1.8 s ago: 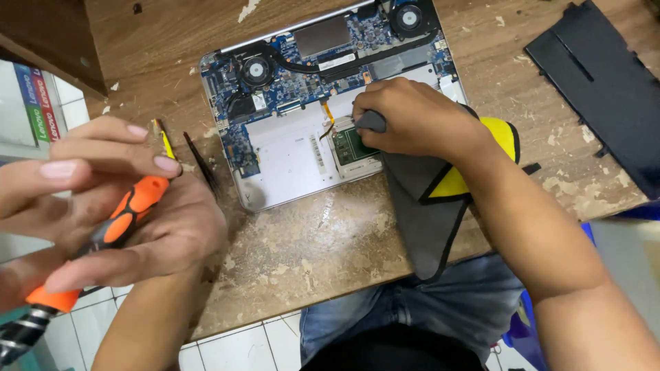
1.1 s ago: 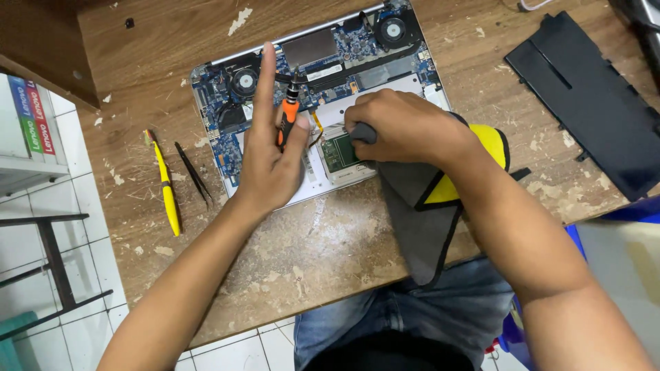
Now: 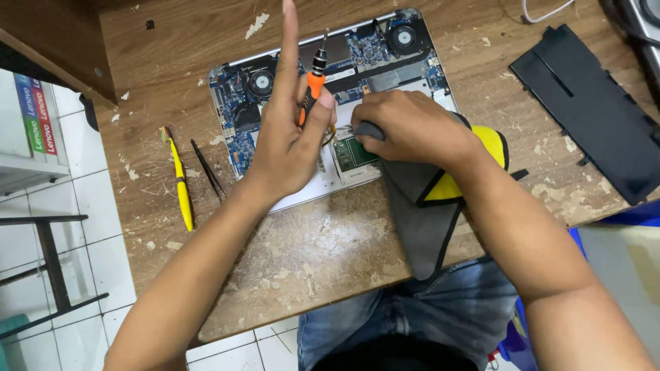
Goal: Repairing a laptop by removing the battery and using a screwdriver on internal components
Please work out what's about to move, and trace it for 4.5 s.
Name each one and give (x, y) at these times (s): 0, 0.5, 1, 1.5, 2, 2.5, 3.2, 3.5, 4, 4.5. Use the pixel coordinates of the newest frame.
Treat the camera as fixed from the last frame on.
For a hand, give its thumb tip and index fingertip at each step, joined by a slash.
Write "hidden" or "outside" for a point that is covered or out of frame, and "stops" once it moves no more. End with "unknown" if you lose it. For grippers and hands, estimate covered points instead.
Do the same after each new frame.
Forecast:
orange and black screwdriver: (315, 85) (167, 90) (321, 113) (316, 112) (318, 116) stops
left hand: (329, 92)/(288, 17) (235, 78)/(158, 47) (333, 115)/(327, 60) (331, 121)/(318, 71) (327, 121)/(321, 78) stops
right hand: (368, 141)/(363, 135) (374, 145)/(363, 136) (369, 141)/(362, 132) (364, 152)/(354, 141) (368, 151)/(358, 141) (373, 157)/(357, 147) (368, 159)/(356, 149) (364, 149)/(358, 137) (368, 160)/(356, 152) (370, 164)/(354, 156)

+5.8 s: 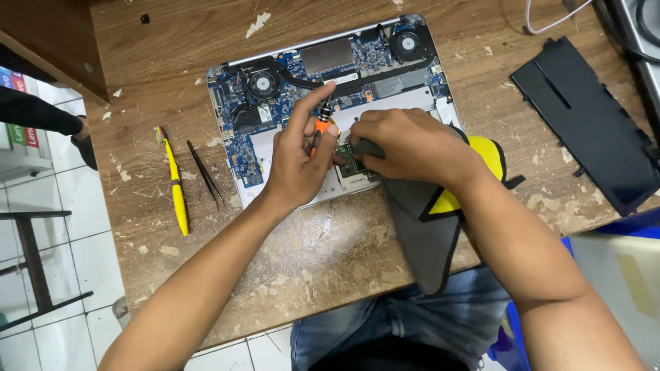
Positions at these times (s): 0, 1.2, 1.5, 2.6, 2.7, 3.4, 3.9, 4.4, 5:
right hand: (370, 159)/(357, 144) (370, 154)/(361, 142) (367, 161)/(354, 147) (371, 169)/(361, 160) (372, 171)/(364, 164) (375, 160)/(364, 152) (376, 167)/(365, 164) (368, 157)/(361, 154) (368, 167)/(360, 162)

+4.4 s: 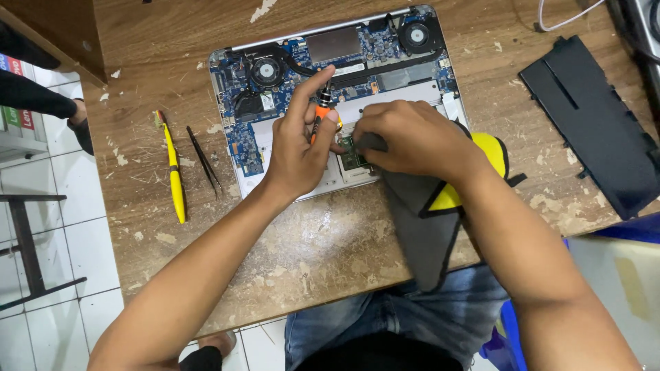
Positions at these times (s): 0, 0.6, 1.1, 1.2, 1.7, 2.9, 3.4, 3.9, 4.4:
right hand: (371, 149)/(363, 146) (370, 159)/(362, 154) (361, 168)/(347, 160) (366, 168)/(356, 160) (372, 166)/(360, 159) (371, 160)/(363, 151) (370, 167)/(360, 156) (374, 164)/(365, 153) (361, 161)/(349, 154)

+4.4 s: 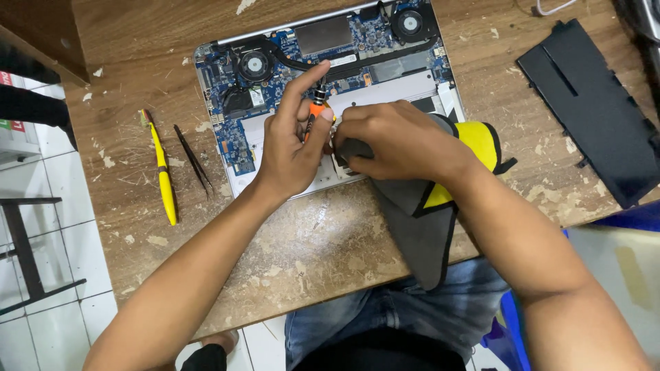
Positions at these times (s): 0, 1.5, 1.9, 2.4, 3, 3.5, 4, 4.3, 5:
grey and yellow cleaning cloth: (425, 197) (438, 195) (429, 190) (433, 194) (422, 192) (434, 194) (437, 195) (425, 196) (451, 195)
right hand: (355, 157)/(342, 150) (371, 161)/(360, 153) (370, 136)/(360, 128) (366, 157)/(355, 149) (364, 142)/(357, 131) (368, 156)/(360, 145) (369, 161)/(367, 147) (356, 160)/(346, 145) (390, 161)/(382, 146)

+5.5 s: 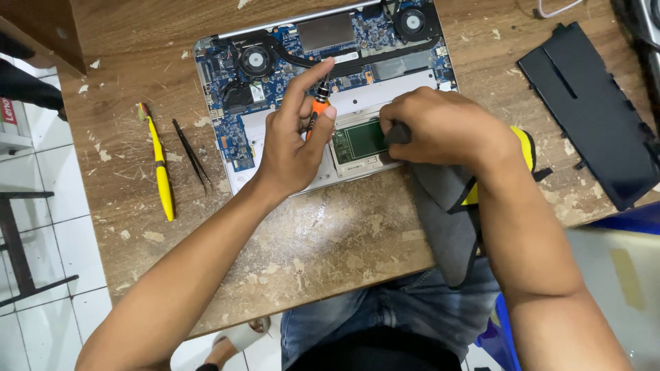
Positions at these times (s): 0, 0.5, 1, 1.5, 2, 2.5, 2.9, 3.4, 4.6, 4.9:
grey and yellow cleaning cloth: (454, 195) (443, 189) (425, 184) (443, 188) (450, 190) (445, 183) (447, 185) (439, 188) (423, 187) (421, 188)
right hand: (400, 152)/(396, 139) (382, 146)/(378, 136) (361, 129)/(356, 117) (399, 127)/(394, 118) (405, 135)/(395, 133) (392, 128)/(389, 122) (378, 148)/(369, 141) (362, 153)/(350, 144) (353, 129)/(348, 121) (350, 129)/(350, 122)

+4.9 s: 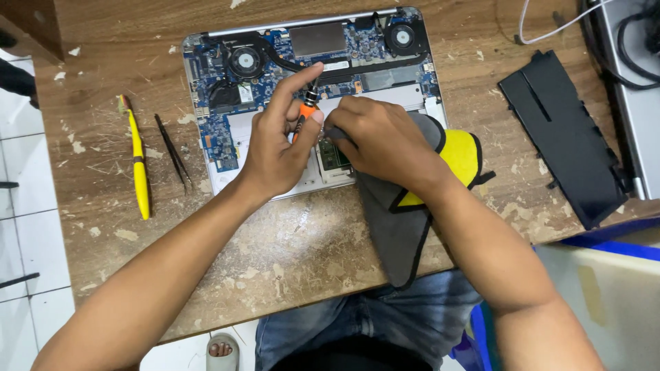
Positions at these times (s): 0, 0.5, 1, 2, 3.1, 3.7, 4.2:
orange and black screwdriver: (307, 110) (309, 110) (309, 110) (311, 108) (311, 108) (310, 107) (294, 101)
grey and yellow cleaning cloth: (405, 197) (432, 200) (428, 201) (456, 197) (446, 189) (428, 178) (394, 183)
left hand: (318, 113)/(318, 68) (320, 113)/(318, 69) (322, 111)/(316, 66) (321, 110)/(317, 67) (323, 108)/(316, 65) (323, 108)/(316, 66) (307, 99)/(294, 55)
right hand: (339, 135)/(340, 128) (378, 144)/(375, 141) (356, 163)/(350, 157) (406, 160)/(397, 153) (388, 139)/(382, 130) (378, 107)/(375, 101) (332, 128)/(329, 119)

